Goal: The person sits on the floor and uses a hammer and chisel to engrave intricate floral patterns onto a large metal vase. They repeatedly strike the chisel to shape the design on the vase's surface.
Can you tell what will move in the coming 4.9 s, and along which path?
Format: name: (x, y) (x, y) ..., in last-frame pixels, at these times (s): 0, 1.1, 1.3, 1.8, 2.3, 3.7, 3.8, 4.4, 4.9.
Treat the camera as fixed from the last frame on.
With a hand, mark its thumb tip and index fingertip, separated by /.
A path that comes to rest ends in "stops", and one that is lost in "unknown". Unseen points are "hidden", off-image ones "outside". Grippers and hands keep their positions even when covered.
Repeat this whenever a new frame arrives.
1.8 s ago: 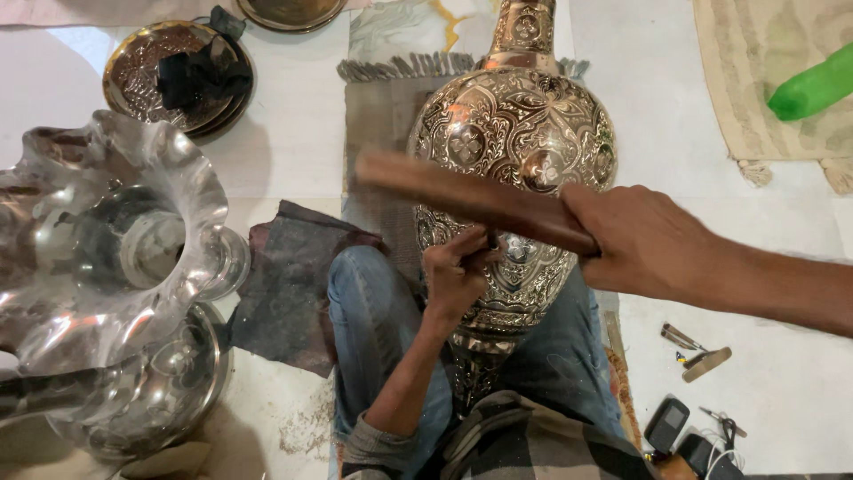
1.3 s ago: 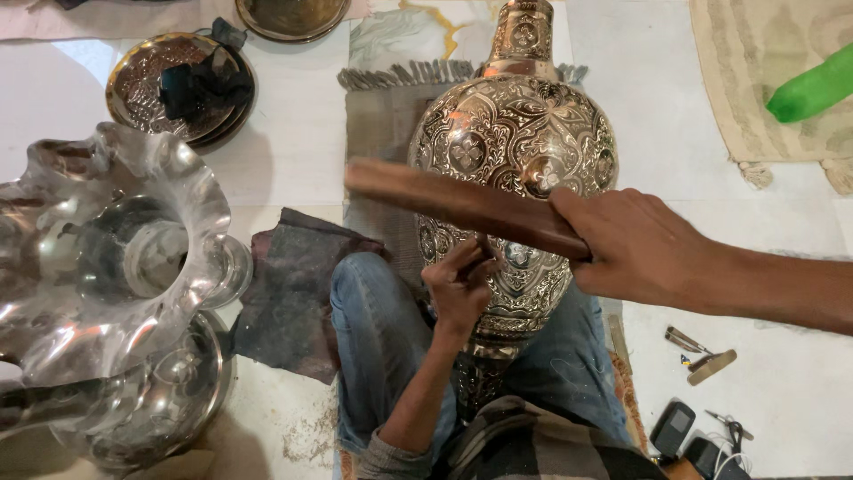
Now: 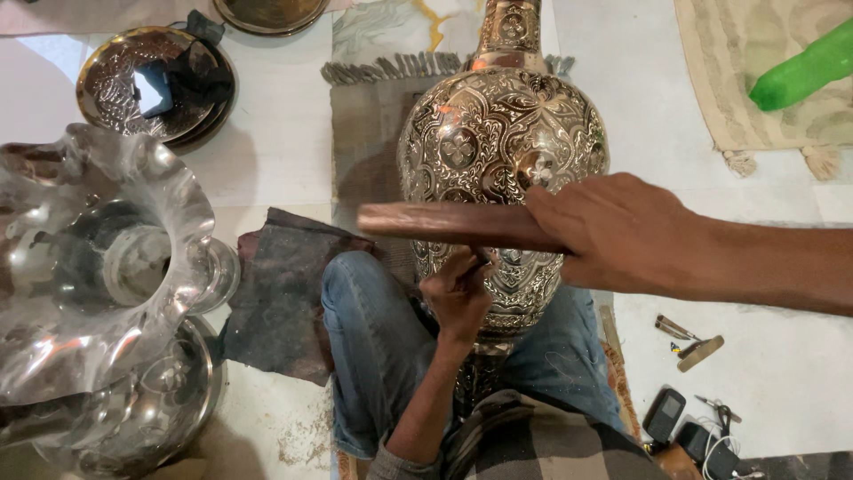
wooden striking stick: (467, 225) (466, 249) (459, 250) (465, 263) (439, 261) (455, 284) (462, 293) (541, 202) (551, 215)
small dark metal chisel: (478, 256) hidden hidden hidden hidden hidden hidden (472, 236) (487, 229)
left hand: (479, 263)/(479, 249) (482, 271)/(482, 258) (481, 275)/(484, 263) (485, 278)/(485, 268) (480, 286)/(480, 273) (487, 296)/(484, 296) (491, 302)/(483, 289) (470, 243)/(475, 218) (465, 240)/(485, 216)
right hand: (569, 265)/(546, 219) (563, 274)/(511, 201) (561, 285)/(510, 215) (569, 286)/(533, 233) (572, 283)/(517, 216) (573, 285)/(553, 251) (571, 304)/(534, 254) (546, 297)/(558, 265) (576, 300)/(587, 265)

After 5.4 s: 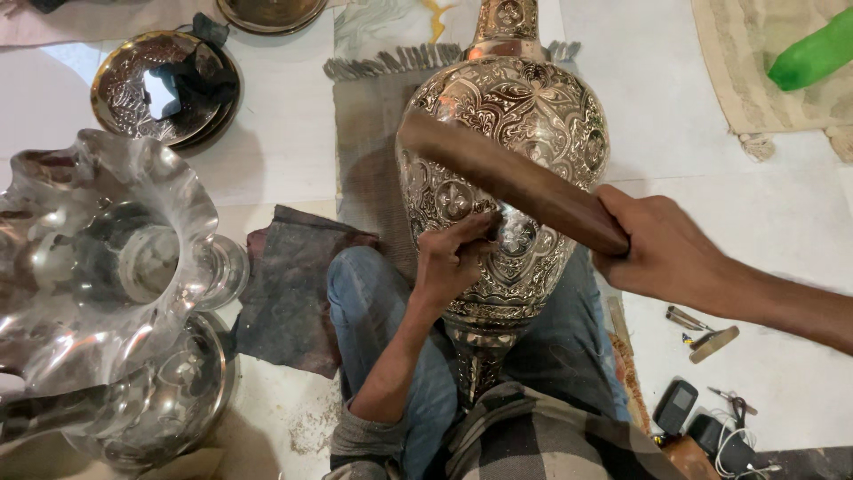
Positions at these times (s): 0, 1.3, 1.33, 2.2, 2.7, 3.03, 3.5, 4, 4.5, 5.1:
wooden striking stick: (513, 183) (501, 209) (495, 197) (465, 188) (475, 214) (477, 225) (468, 222) (442, 226) (452, 232) (449, 253)
small dark metal chisel: (490, 224) (487, 238) (485, 231) (481, 235) (481, 246) (474, 258) (479, 256) (480, 261) (481, 269) (476, 285)
left hand: (475, 239)/(491, 212) (474, 241)/(485, 216) (474, 241)/(484, 217) (474, 244)/(482, 224) (478, 245)/(477, 230) (479, 253)/(479, 235) (486, 256)/(486, 243) (486, 262)/(485, 247) (482, 265)/(488, 255) (484, 279)/(484, 259)
right hand: (603, 262)/(604, 219) (610, 250)/(587, 205) (606, 249)/(586, 204) (580, 248)/(566, 198) (584, 250)/(561, 202) (579, 248)/(556, 193) (575, 254)/(552, 200) (572, 252)/(542, 202) (575, 263)/(540, 201) (582, 274)/(528, 208)

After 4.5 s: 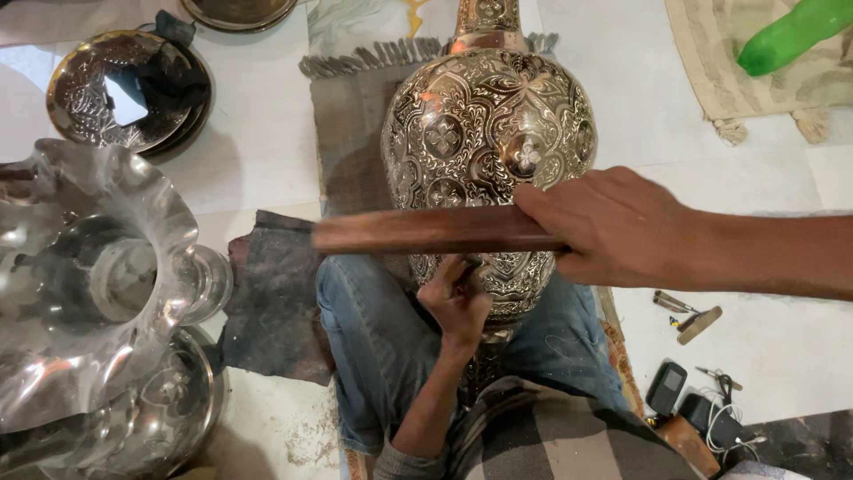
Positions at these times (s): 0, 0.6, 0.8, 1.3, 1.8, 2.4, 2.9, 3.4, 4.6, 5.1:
wooden striking stick: (441, 231) (439, 252) (433, 252) (452, 266) (429, 278) (471, 280) (579, 278) (576, 287) (584, 276) (630, 307)
small dark metal chisel: (471, 267) (466, 283) (468, 287) hidden hidden hidden (477, 218) (516, 245) (531, 268) (523, 275)
left hand: (471, 262)/(477, 252) (474, 276)/(473, 256) (475, 276)/(476, 261) (472, 283)/(474, 273) (479, 289)/(480, 284) (478, 290)/(475, 291) (471, 233)/(484, 201) (486, 251)/(526, 230) (496, 263)/(519, 265) (497, 264)/(517, 270)
right hand: (566, 256)/(529, 196) (573, 267)/(517, 203) (570, 269)/(518, 210) (560, 269)/(520, 223) (558, 275)/(518, 222) (585, 288)/(557, 246) (537, 334)/(551, 320) (545, 342)/(559, 328) (567, 313)/(578, 307) (564, 301)/(578, 301)

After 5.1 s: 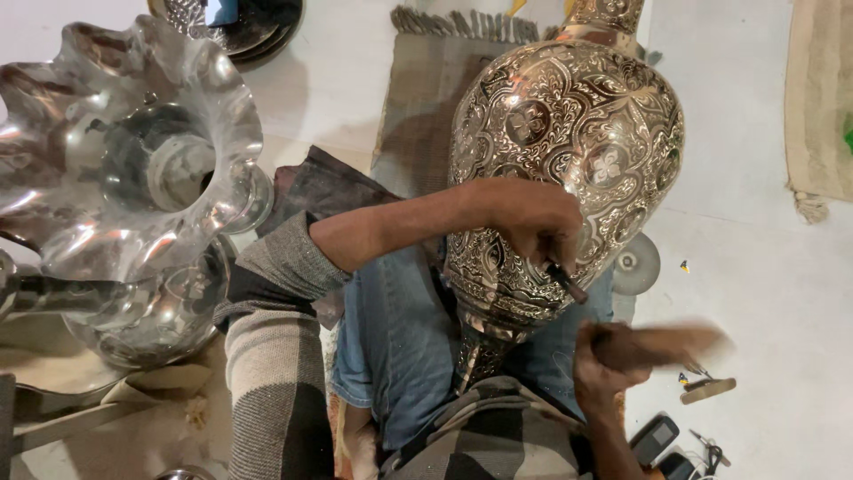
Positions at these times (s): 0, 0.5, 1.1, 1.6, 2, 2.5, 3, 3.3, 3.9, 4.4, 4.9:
wooden striking stick: (660, 347) (589, 307) (572, 319) (576, 326) (634, 313) (617, 305) (596, 304) (601, 291) (686, 281) (644, 244) (701, 302)
small dark metal chisel: (565, 283) (553, 278) (542, 280) (566, 275) (555, 180) (553, 119) (582, 157) (599, 187) (603, 216) (601, 218) (595, 228)
left hand: (542, 263)/(560, 276) (532, 264)/(559, 282) (525, 274)/(550, 284) (538, 254)/(569, 267) (546, 205)/(564, 172) (549, 157)/(567, 111) (542, 168)/(592, 146) (555, 185)/(610, 178) (577, 199)/(607, 210) (571, 204)/(604, 216) (567, 204)/(593, 223)
right hand: (593, 321)/(607, 325) (570, 327)/(590, 329) (562, 328)/(584, 315) (555, 337)/(578, 323) (571, 362)/(599, 353) (559, 358)/(578, 346) (544, 356)/(560, 340) (549, 344)/(567, 329) (612, 309)/(630, 310) (607, 286)/(624, 281) (609, 277)/(630, 272)

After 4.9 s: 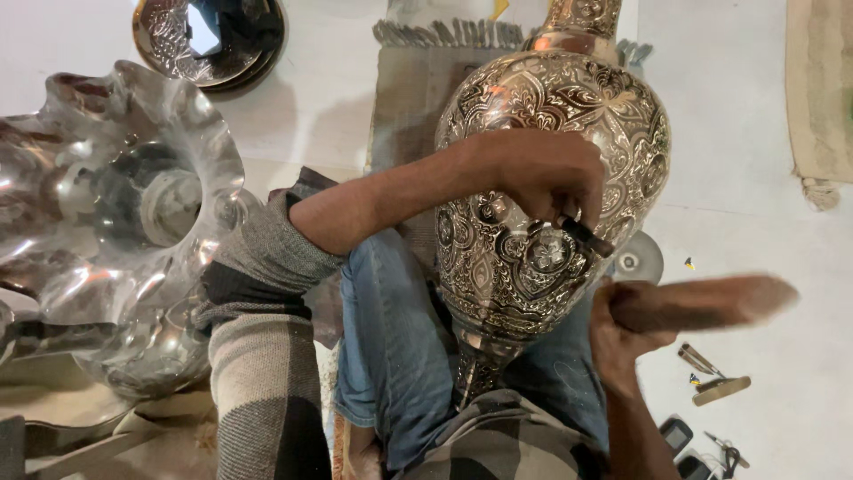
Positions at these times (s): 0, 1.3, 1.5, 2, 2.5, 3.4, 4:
wooden striking stick: (701, 304) (613, 275) (611, 260) (642, 265) (647, 252) (697, 152) (720, 104)
small dark metal chisel: (584, 236) (563, 239) (574, 213) (602, 138) (605, 166) (600, 155) (589, 133)
left hand: (554, 213)/(581, 231) (541, 221)/(561, 230) (556, 196)/(584, 207) (570, 151)/(604, 133) (563, 159)/(606, 159) (559, 157)/(599, 152) (548, 140)/(585, 134)
right hand: (605, 282)/(626, 275) (589, 282)/(616, 282) (582, 288)/(601, 282) (570, 329)/(591, 307) (581, 321)/(605, 297) (634, 241)/(656, 228) (653, 210)/(670, 183)

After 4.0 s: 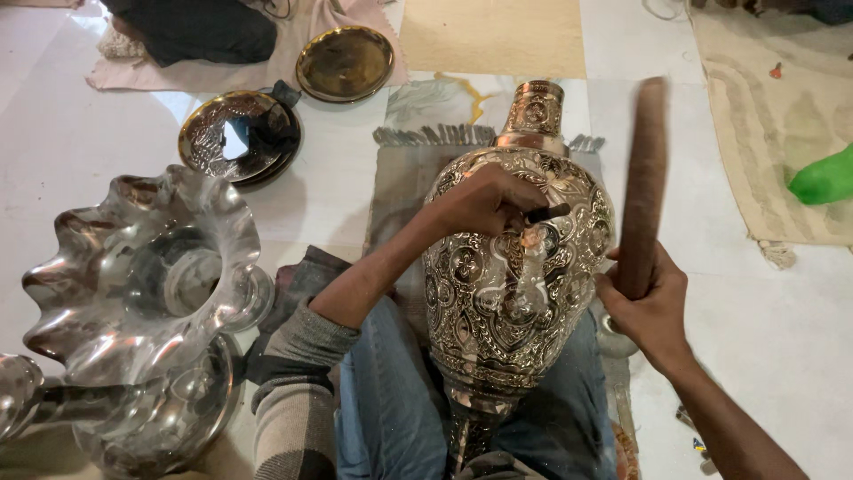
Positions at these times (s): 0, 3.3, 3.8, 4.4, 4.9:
wooden striking stick: (644, 188) (597, 367) (596, 364) (596, 336) (582, 371)
small dark metal chisel: (546, 213) hidden hidden hidden (430, 305)
right hand: (608, 275)/(620, 252) (550, 419)/(561, 410) (552, 421)/(562, 409) (555, 435)/(565, 421) (553, 417)/(557, 407)

